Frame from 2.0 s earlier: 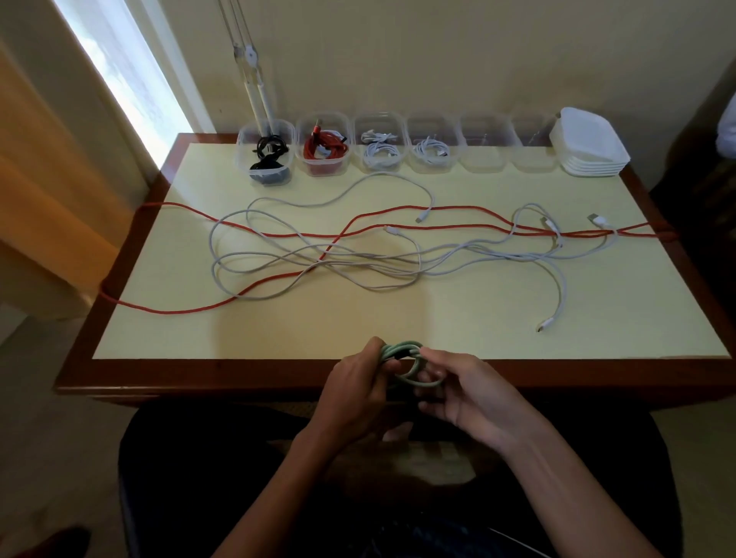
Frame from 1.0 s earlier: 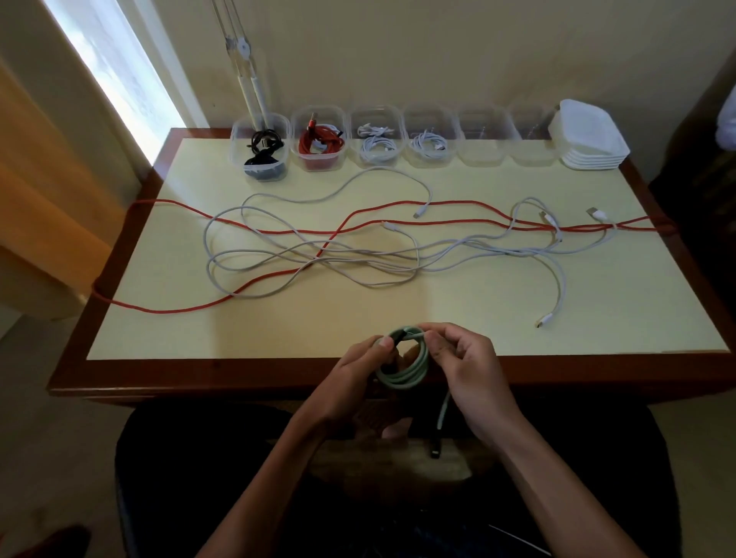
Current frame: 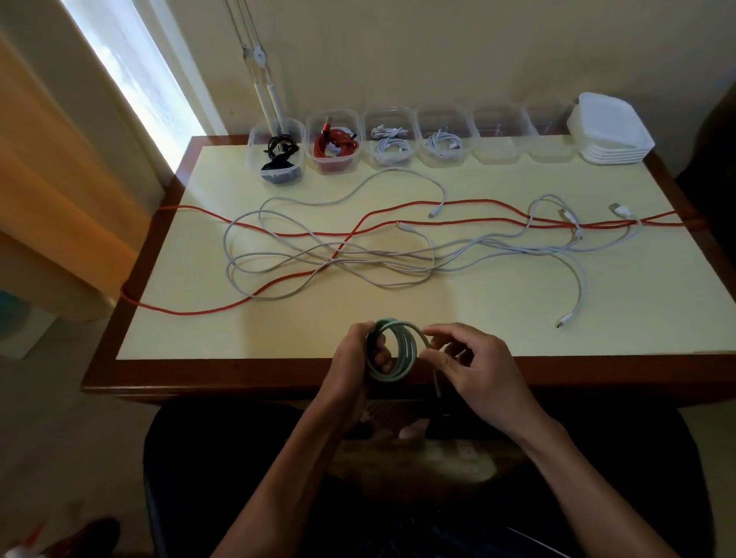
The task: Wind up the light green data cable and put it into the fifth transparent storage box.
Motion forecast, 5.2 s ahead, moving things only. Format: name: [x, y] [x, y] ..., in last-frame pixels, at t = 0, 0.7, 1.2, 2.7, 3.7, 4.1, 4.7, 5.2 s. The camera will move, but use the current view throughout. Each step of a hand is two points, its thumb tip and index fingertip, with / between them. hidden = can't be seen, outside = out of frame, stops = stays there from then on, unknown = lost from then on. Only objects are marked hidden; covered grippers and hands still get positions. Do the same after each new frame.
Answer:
light green data cable: [392, 350] [428, 375] [429, 378] [424, 379] [410, 355] [401, 333] [384, 335] [408, 334]
left hand: [372, 320]/[384, 348] [407, 327]/[423, 353] [409, 331]/[423, 354] [412, 330]/[411, 367] [389, 319]/[400, 353] [374, 312]/[393, 340] [355, 307]/[370, 328] [385, 326]/[403, 334]
right hand: [420, 349]/[419, 333] [442, 323]/[440, 325] [437, 322]/[436, 321] [443, 320]/[441, 328] [419, 370]/[401, 375] [401, 346]/[418, 384] [426, 362]/[413, 354] [430, 352]/[425, 344]

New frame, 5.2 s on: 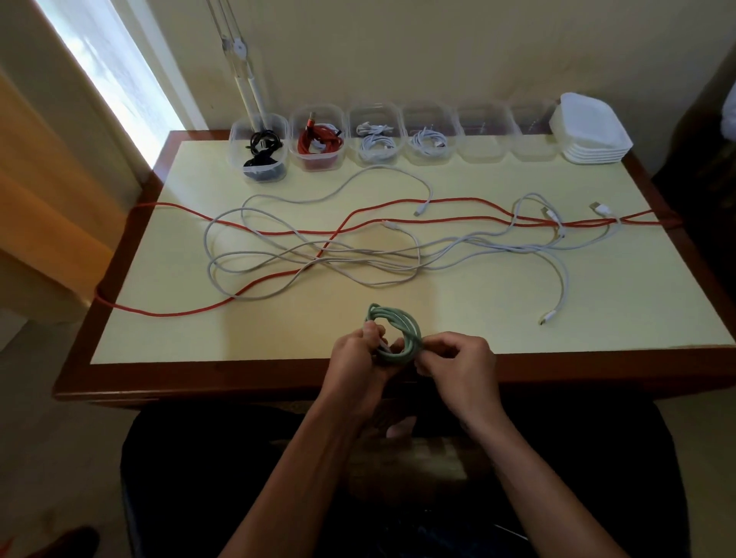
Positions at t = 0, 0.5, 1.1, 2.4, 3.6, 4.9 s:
light green data cable: [394, 334] [397, 340] [403, 337] [465, 264] [437, 98] [424, 126]
white data cable: [384, 259] [384, 259] [384, 259] [384, 259] [384, 259] [415, 239]
left hand: [371, 325]/[389, 333] [391, 335]/[398, 337] [394, 329]/[391, 324] [411, 232]/[413, 231] [421, 204]/[402, 186] [382, 183]/[374, 171]
right hand: [416, 351]/[412, 343] [414, 338]/[421, 328] [400, 338]/[403, 330] [482, 264]/[486, 259] [450, 96]/[456, 95] [427, 252]/[418, 249]

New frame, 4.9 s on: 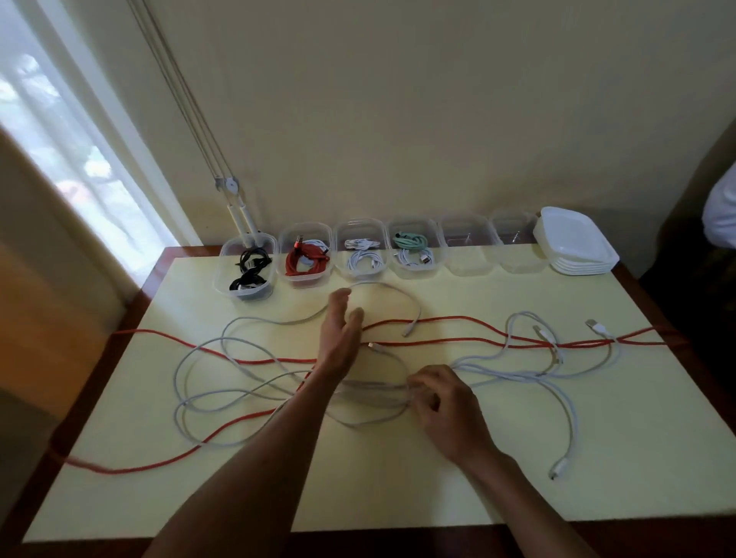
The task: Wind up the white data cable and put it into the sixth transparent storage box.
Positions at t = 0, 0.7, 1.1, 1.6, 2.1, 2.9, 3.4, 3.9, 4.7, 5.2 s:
white data cable: [397, 389] [372, 417] [386, 435] [392, 454] [441, 506] outside outside [425, 547] [462, 531] [488, 540]
left hand: [365, 313]/[358, 297] [302, 478]/[277, 465] [319, 487]/[326, 498] [347, 502]/[360, 535] [360, 555]/[376, 551] [308, 465]/[331, 465] [378, 526]/[398, 533] [373, 535]/[390, 518] [310, 472]/[328, 468] [321, 514]/[324, 480]
right hand: [414, 393]/[406, 383] [442, 419]/[441, 420] [472, 467]/[487, 442] [474, 467]/[451, 460] [474, 429]/[459, 436] [467, 505]/[468, 537] [469, 472]/[455, 500] [479, 413]/[461, 399] [474, 467]/[454, 464] [511, 459]/[491, 454]

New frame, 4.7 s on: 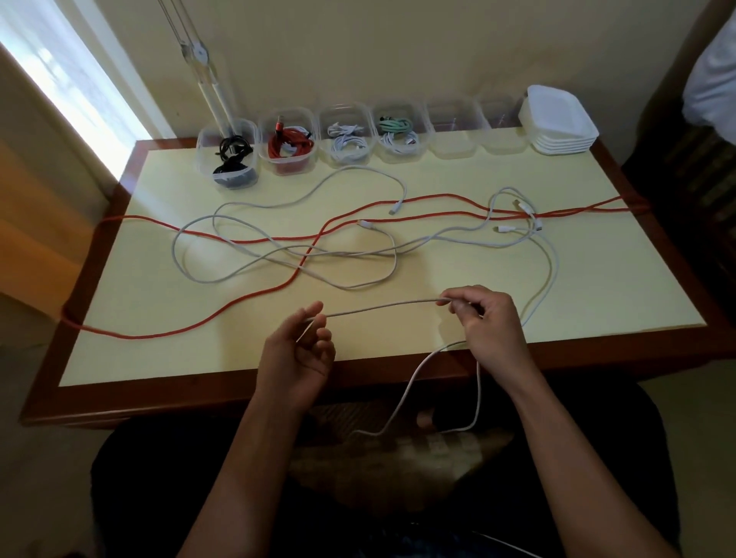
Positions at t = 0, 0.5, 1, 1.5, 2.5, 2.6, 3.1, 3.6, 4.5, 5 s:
white data cable: [443, 347] [464, 345] [456, 345] [453, 343] [417, 368] [418, 368] [415, 370] [364, 359] [383, 354] [352, 353]
left hand: [311, 310]/[327, 307] [325, 321]/[325, 312] [372, 362]/[360, 364] [389, 356]/[398, 375] [380, 349]/[404, 350] [383, 344]/[409, 354] [382, 333]/[389, 359] [252, 278]/[290, 293] [352, 315]/[341, 346] [266, 283]/[304, 297]
right hand: [454, 301]/[437, 296] [486, 291]/[469, 284] [510, 271]/[493, 261] [494, 253]/[478, 243] [414, 297]/[398, 302] [416, 297]/[401, 302] [414, 298]/[398, 301] [384, 375]/[379, 381] [398, 308]/[397, 334] [378, 359]/[380, 376]

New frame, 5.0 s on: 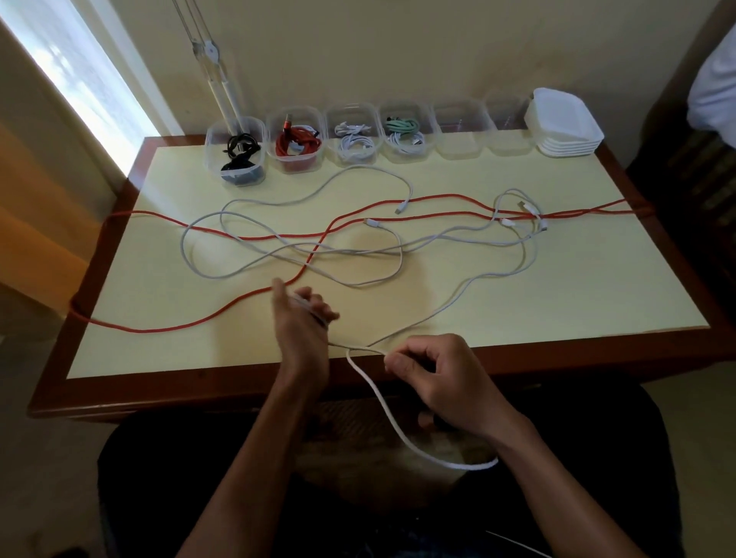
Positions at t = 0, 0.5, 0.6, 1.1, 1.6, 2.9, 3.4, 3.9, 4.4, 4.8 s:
white data cable: [359, 349] [399, 388] [400, 388] [365, 344] [389, 367] [367, 321] [339, 303] [367, 325] [420, 360] [310, 320]
left hand: [274, 279]/[312, 293] [399, 323]/[392, 362] [393, 326]/[389, 364] [309, 306]/[299, 304] [396, 319]/[394, 355] [334, 291]/[340, 302] [347, 287]/[351, 304] [387, 320]/[376, 334] [410, 324]/[396, 370] [291, 286]/[300, 293]
right hand: [385, 355]/[386, 372] [405, 306]/[404, 316] [401, 306]/[408, 320] [383, 368]/[398, 378] [399, 356]/[397, 361] [415, 340]/[416, 352] [379, 373]/[360, 376] [431, 324]/[446, 336] [413, 303]/[446, 332] [394, 365]/[416, 397]

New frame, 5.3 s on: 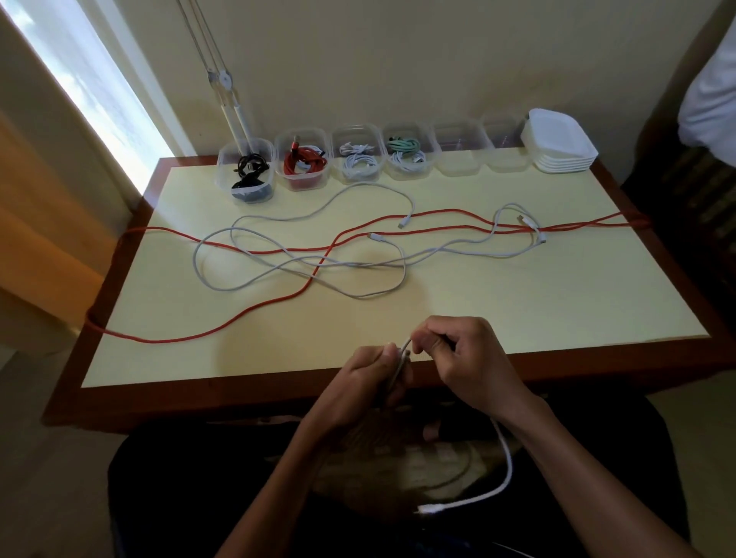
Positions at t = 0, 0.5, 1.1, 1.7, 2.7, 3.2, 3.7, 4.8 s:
white data cable: [401, 365] [397, 360] [400, 359] [389, 367] [405, 370] [394, 358] [384, 357] [406, 344]
left hand: [399, 343]/[410, 382] [381, 334]/[369, 366] [381, 323]/[401, 364] [360, 324]/[382, 347] [380, 327]/[401, 365] [363, 321]/[379, 344] [360, 311]/[372, 350] [381, 300]/[396, 339]
right hand: [413, 330]/[416, 353] [398, 332]/[393, 353] [404, 334]/[415, 363] [403, 335]/[399, 347] [402, 340]/[405, 332] [412, 337]/[406, 374] [416, 350]/[420, 355] [415, 337]/[415, 328]

